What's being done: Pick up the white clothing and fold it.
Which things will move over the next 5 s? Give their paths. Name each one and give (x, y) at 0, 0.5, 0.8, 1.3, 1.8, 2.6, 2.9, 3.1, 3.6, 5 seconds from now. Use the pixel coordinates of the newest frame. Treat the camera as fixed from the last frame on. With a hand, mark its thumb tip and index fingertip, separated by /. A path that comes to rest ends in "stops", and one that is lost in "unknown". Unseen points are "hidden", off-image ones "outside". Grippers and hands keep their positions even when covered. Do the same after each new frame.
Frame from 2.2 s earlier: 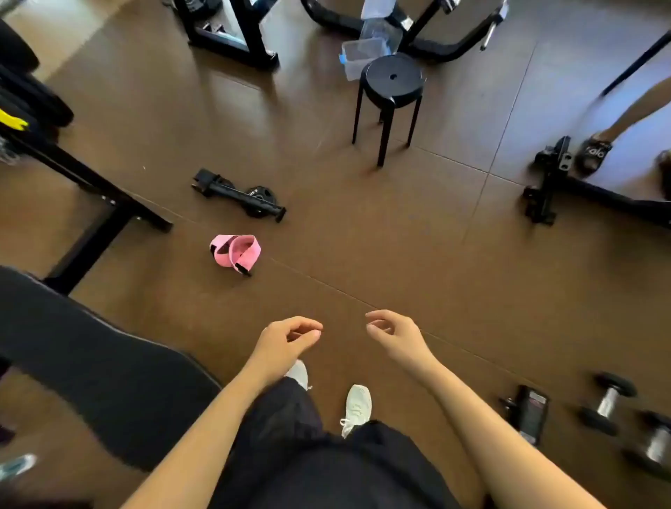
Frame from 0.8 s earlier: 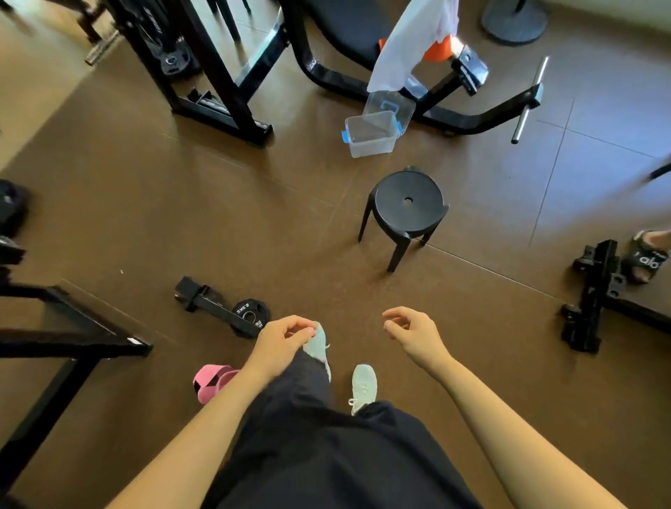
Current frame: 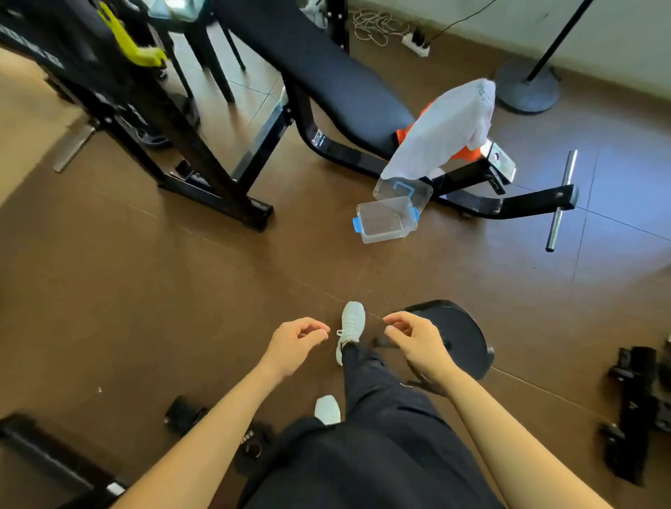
white NASA shirt: (446, 126) (446, 126) (446, 126) (446, 126) (440, 134) (441, 137) (440, 144) (435, 146) (439, 138) (394, 209)
left hand: (322, 334)/(329, 334) (349, 182)/(356, 183) (379, 140)/(384, 140) (453, 88)/(455, 93) (492, 90)/(479, 86) (490, 97)/(489, 99) (492, 70)/(487, 71) (491, 78)/(475, 77) (470, 66)/(452, 76) (365, 159)/(357, 152)
right hand: (389, 330)/(382, 325) (419, 199)/(414, 198) (431, 155)/(426, 152) (494, 91)/(492, 93) (492, 100)/(486, 110) (499, 100)/(500, 111) (488, 107)/(482, 116) (493, 109)/(489, 113) (502, 96)/(499, 100) (465, 157)/(458, 151)

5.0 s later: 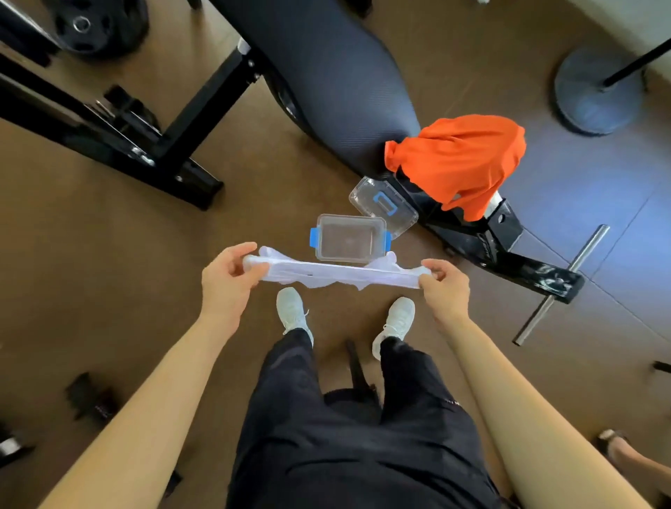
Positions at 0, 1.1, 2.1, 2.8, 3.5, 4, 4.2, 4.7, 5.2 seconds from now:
white NASA shirt: (335, 273) (342, 323) (359, 316) (354, 325) (356, 351) (366, 332) (365, 327) (350, 320) (356, 318)
left hand: (263, 265)/(256, 246) (295, 304)/(290, 295) (280, 277)/(279, 276) (347, 315)/(345, 316) (345, 333)/(361, 333) (358, 322)/(358, 317) (350, 312)/(352, 313) (344, 291)/(338, 286) (341, 288)/(335, 289)
right hand: (426, 281)/(421, 263) (403, 313)/(404, 301) (425, 319)/(432, 330) (376, 310)/(378, 310) (368, 326)/(370, 330) (387, 327)/(388, 329) (398, 319)/(400, 322) (402, 315)/(400, 312) (407, 313)/(376, 314)

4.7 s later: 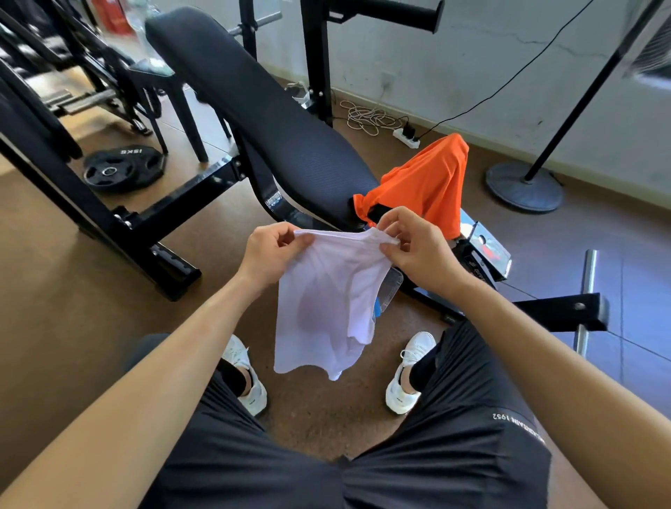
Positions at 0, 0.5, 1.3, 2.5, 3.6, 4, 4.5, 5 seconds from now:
white NASA shirt: (327, 299) (334, 298) (325, 306) (401, 233) (331, 306) (345, 319) (364, 339) (336, 313)
left hand: (310, 231)/(305, 241) (307, 232)/(302, 244) (343, 241)/(341, 241) (373, 290)/(365, 291) (323, 271)/(330, 265) (326, 284)/(333, 268) (337, 326)/(339, 299) (341, 282)/(341, 277)
right hand: (386, 247)/(380, 234) (390, 239)/(353, 250) (346, 239)/(346, 213) (454, 145)/(444, 109) (358, 317)/(370, 281) (357, 300)/(378, 253) (361, 295)/(357, 283) (351, 287)/(347, 256)

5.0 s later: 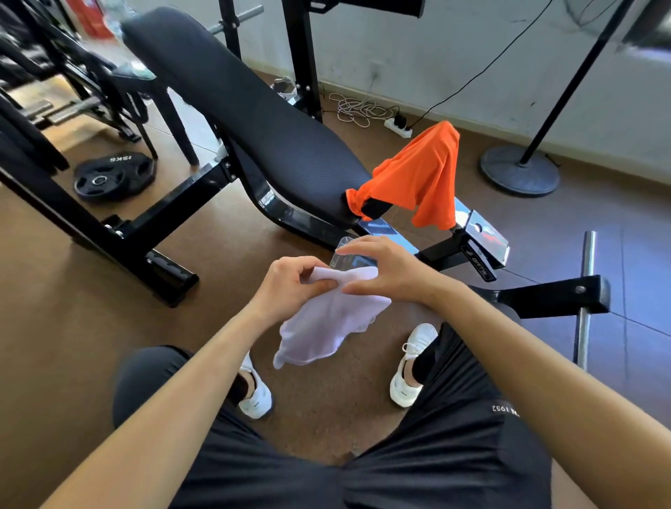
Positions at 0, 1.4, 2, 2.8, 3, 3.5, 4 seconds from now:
white NASA shirt: (330, 315) (383, 297) (333, 320) (334, 351) (339, 352) (336, 348) (353, 347)
left hand: (333, 284)/(334, 278) (340, 320)/(339, 309) (311, 302)/(311, 311) (333, 335)/(329, 317) (329, 336)/(332, 315) (321, 323)/(323, 304) (347, 310)/(341, 297)
right hand: (344, 288)/(338, 256) (444, 241)/(446, 240) (382, 289)/(382, 280) (353, 361)/(353, 344) (361, 327)/(366, 291) (339, 331)/(343, 297) (334, 327)/(347, 294)

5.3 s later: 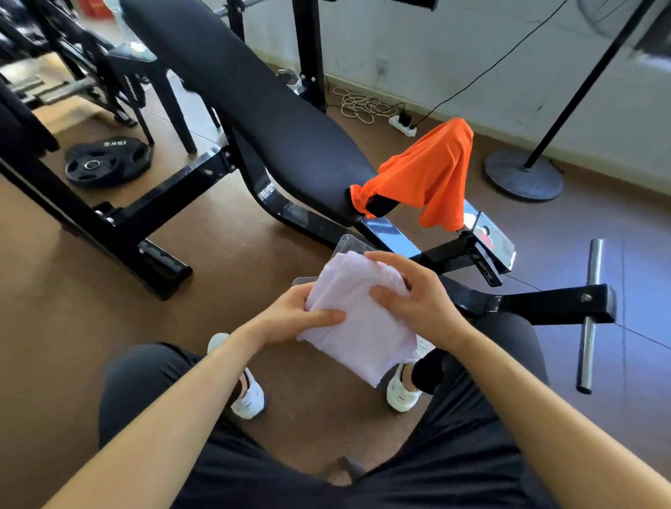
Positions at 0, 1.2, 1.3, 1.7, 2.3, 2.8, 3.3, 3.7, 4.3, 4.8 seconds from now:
white NASA shirt: (359, 317) (324, 270) (323, 277) (332, 263) (331, 268) (328, 265) (331, 267) (336, 304) (319, 303) (317, 310)
left hand: (347, 314)/(348, 296) (329, 257)/(338, 253) (329, 260)/(337, 258) (324, 264)/(324, 247) (331, 282)/(331, 254) (332, 274)/(325, 248) (330, 273)/(322, 247) (328, 309)/(327, 299) (314, 310)/(312, 299) (306, 322)/(304, 310)
right hand: (374, 288)/(366, 256) (327, 275)/(322, 241) (326, 274)/(328, 258) (337, 248)/(349, 263) (344, 256)/(337, 249) (349, 238)/(341, 243) (340, 263)/(339, 245) (344, 296)/(347, 287) (326, 306)/(328, 296) (335, 309)/(333, 296)

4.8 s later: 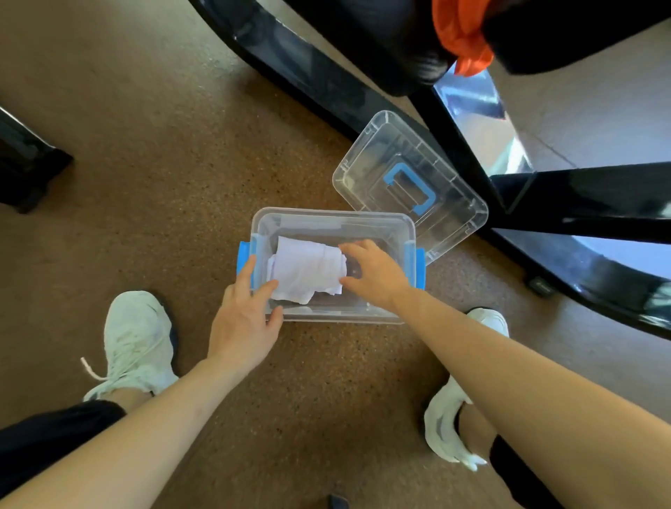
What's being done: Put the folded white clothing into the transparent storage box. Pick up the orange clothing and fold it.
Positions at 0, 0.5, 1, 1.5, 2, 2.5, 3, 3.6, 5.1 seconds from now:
orange shirt: (461, 32) (461, 32) (461, 32) outside (625, 117) outside (298, 481) outside (311, 473)
left hand: (279, 308)/(276, 280) (276, 271)/(285, 271) outside outside unknown
right hand: (340, 278)/(339, 248) (423, 211)/(417, 196) unknown

